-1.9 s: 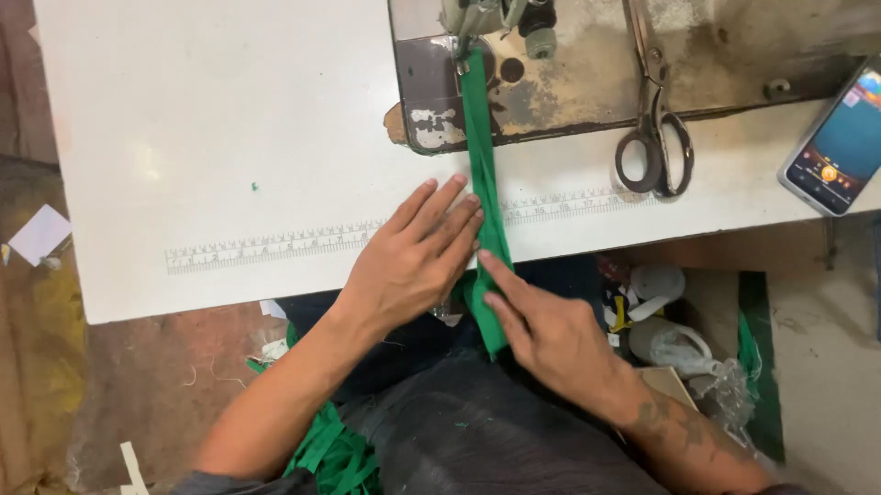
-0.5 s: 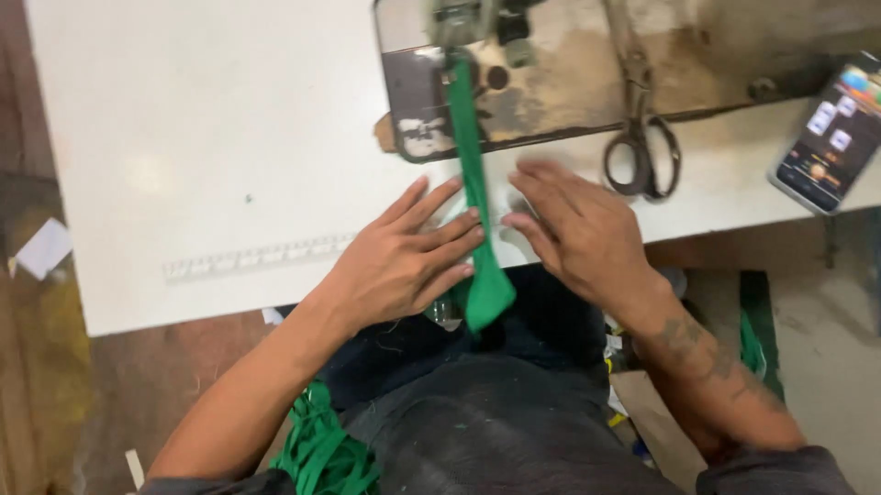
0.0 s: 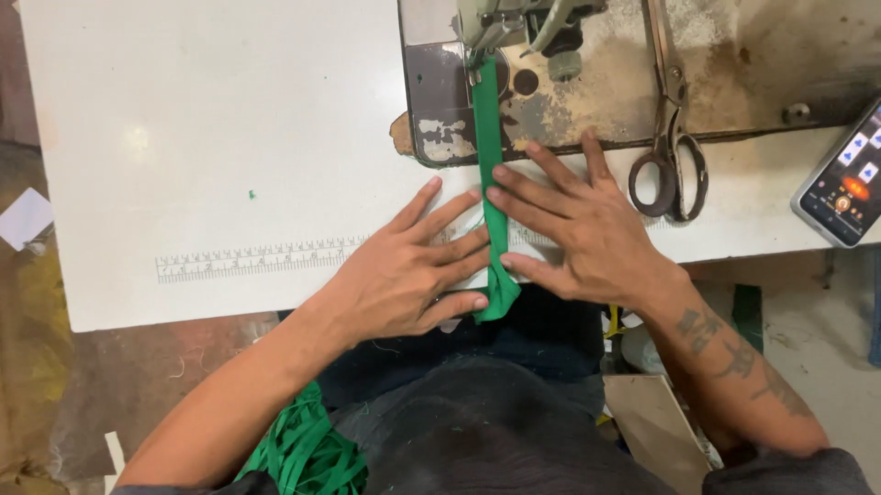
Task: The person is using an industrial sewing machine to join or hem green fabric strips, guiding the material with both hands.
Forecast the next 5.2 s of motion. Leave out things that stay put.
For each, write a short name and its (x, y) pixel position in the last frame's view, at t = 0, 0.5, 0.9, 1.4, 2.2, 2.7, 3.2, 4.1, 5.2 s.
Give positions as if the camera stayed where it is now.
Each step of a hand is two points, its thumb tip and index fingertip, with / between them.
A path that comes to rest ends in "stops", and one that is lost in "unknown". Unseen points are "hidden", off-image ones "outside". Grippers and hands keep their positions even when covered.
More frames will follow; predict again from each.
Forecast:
green fabric strip: (491, 193) (494, 177) (501, 188) (487, 223) (498, 231) (497, 225) (495, 230) (494, 236) (489, 237)
left hand: (489, 305)/(498, 250) (476, 250)/(491, 204) (481, 221)/(488, 183) (475, 321)/(460, 292) (466, 247)/(471, 228) (488, 263)/(501, 225) (489, 265)/(487, 217) (492, 285)/(495, 246) (487, 288)/(482, 278)
right hand: (500, 261)/(488, 190) (502, 219)/(484, 149) (484, 252)/(510, 200) (488, 312)/(484, 275) (488, 311)/(479, 284) (496, 316)/(482, 277) (495, 328)/(520, 271) (489, 323)/(501, 303) (492, 383)/(492, 378)

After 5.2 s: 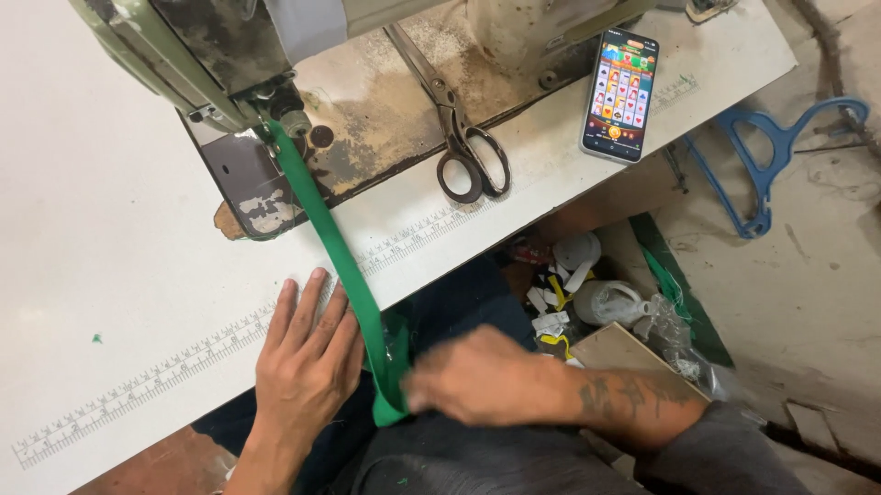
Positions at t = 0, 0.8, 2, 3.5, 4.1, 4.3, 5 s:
green fabric strip: (351, 275) (322, 232) (328, 238) (342, 261) (337, 252) stops
left hand: (360, 321)/(353, 315) (362, 323)/(350, 311) (364, 312)/(324, 247) (391, 358)/(383, 345) (355, 338)/(355, 294) (359, 343)/(360, 298) (360, 341)/(355, 303)
right hand: (413, 403)/(417, 399) (367, 302)/(324, 247) (330, 267)/(300, 197) (396, 360)/(362, 318) stops

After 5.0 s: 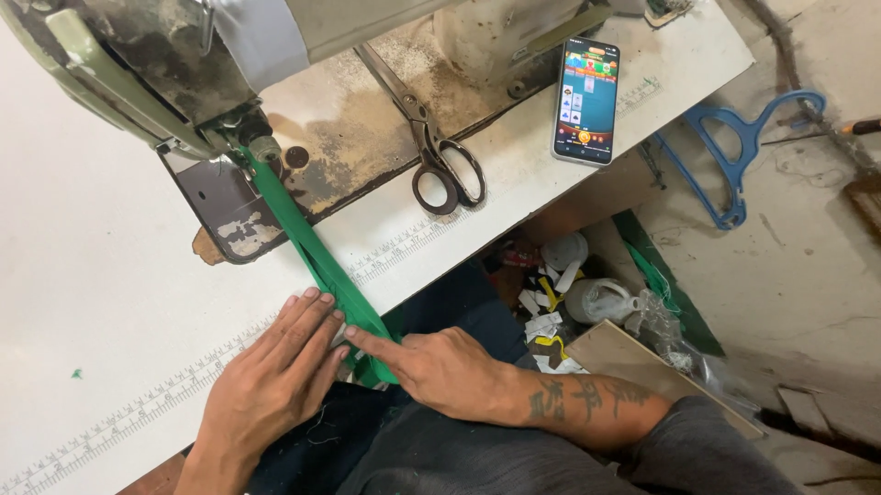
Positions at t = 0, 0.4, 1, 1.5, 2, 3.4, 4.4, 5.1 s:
green fabric strip: (319, 264) (321, 264) (324, 266) (327, 275) (332, 282) (327, 275) (323, 283) (311, 252)
left hand: (348, 351)/(341, 313) (345, 353)/(345, 311) (350, 358)/(347, 310) (346, 363)/(339, 308) (351, 371)/(343, 315) (344, 364)/(346, 315) (347, 366)/(346, 329) (343, 371)/(350, 328)
right hand: (389, 367)/(349, 329) (389, 367)/(351, 330) (379, 371)/(360, 323) (379, 369)/(384, 302) (377, 362)/(389, 326) (384, 372)/(383, 327) (369, 325)/(366, 303) (359, 315)/(313, 281)

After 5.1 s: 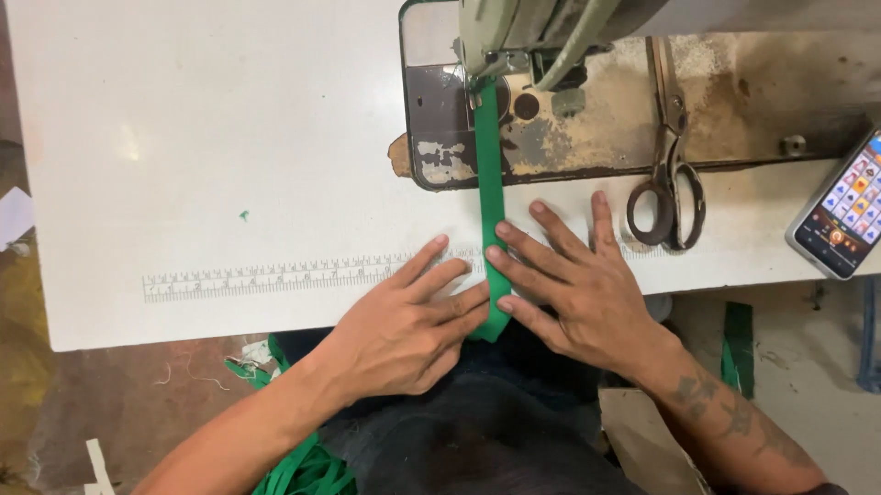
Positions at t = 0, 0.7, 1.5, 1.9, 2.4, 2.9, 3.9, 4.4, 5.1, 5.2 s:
green fabric strip: (493, 213) (494, 212) (494, 253) (492, 247) (494, 249) (489, 236) (492, 238) (489, 209) (484, 208) (487, 218)
left hand: (465, 343)/(489, 305) (490, 283)/(490, 238) (462, 351)/(464, 349) (475, 340)/(460, 313) (497, 353)/(499, 339) (472, 311)/(495, 277) (485, 331)/(496, 282) (485, 338)/(490, 286) (474, 259)/(476, 228) (485, 264)/(481, 229)
right hand: (503, 297)/(488, 246) (480, 234)/(489, 177) (516, 339)/(525, 292) (500, 362)/(507, 312) (510, 353)/(489, 305) (491, 358)/(476, 300) (525, 280)/(538, 221) (486, 301)/(485, 232) (460, 257)/(471, 171) (469, 258)/(478, 168)

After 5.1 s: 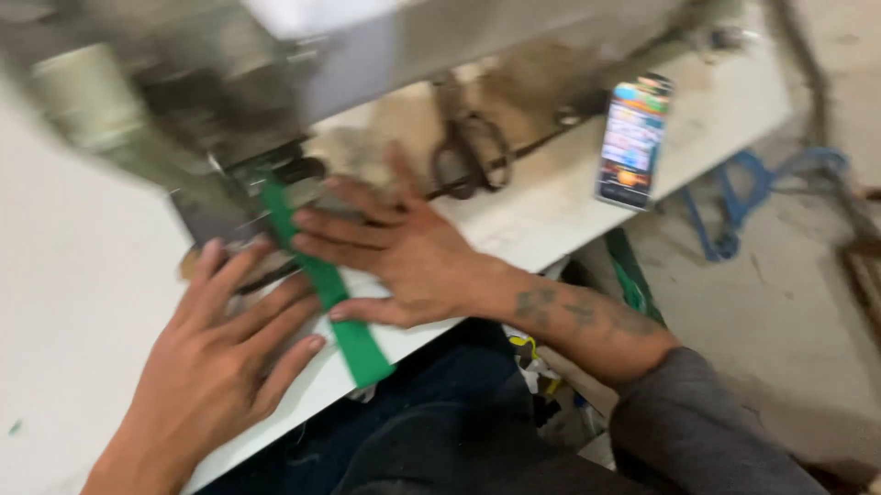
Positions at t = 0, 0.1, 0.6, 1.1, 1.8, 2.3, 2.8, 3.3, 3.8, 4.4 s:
green fabric strip: (321, 275) (328, 283) (355, 324) (348, 311) (339, 292) (342, 295) (343, 296) (351, 307) (350, 302) (328, 285)
left hand: (322, 337)/(316, 302) (338, 335)/(322, 300) (367, 418)/(373, 420) (386, 405)/(376, 396) (362, 391)/(350, 360) (348, 388)/(357, 341) (354, 392)/(364, 341) (353, 399)/(354, 339) (368, 389)/(365, 336) (365, 413)/(360, 338)
right hand: (327, 324)/(294, 242) (334, 324)/(299, 237) (402, 386)/(396, 324) (402, 393)/(361, 372) (399, 386)/(368, 355) (402, 384)/(359, 365) (395, 389)/(363, 362) (392, 397)/(362, 360) (409, 399)/(416, 325) (362, 341)/(317, 279)

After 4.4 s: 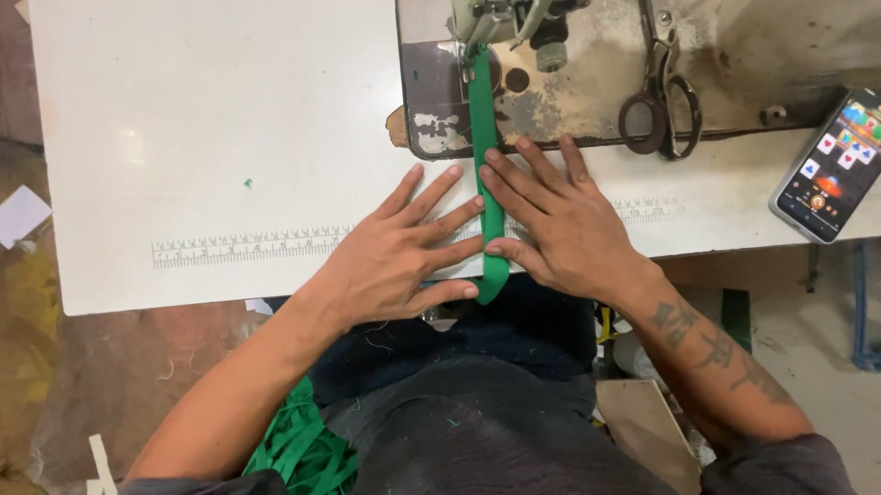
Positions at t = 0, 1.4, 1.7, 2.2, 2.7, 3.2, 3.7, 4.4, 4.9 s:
green fabric strip: (489, 179) (478, 206) (483, 208) (488, 209) (491, 207) (490, 201) (493, 194) (487, 175) (486, 181)
left hand: (477, 297)/(492, 237) (496, 354)/(488, 311) (455, 294)/(449, 275) (489, 305)/(486, 297) (473, 268)/(486, 234) (471, 274)/(493, 241) (472, 291)/(498, 250) (483, 295)/(488, 259) (474, 287)/(476, 261)
right hand: (488, 245)/(482, 169) (491, 301)/(505, 223) (504, 291)/(519, 230) (490, 310)/(482, 261) (492, 305)/(481, 258) (491, 307)/(482, 260) (492, 316)/(495, 275) (488, 250)/(487, 168) (478, 239)/(469, 159)

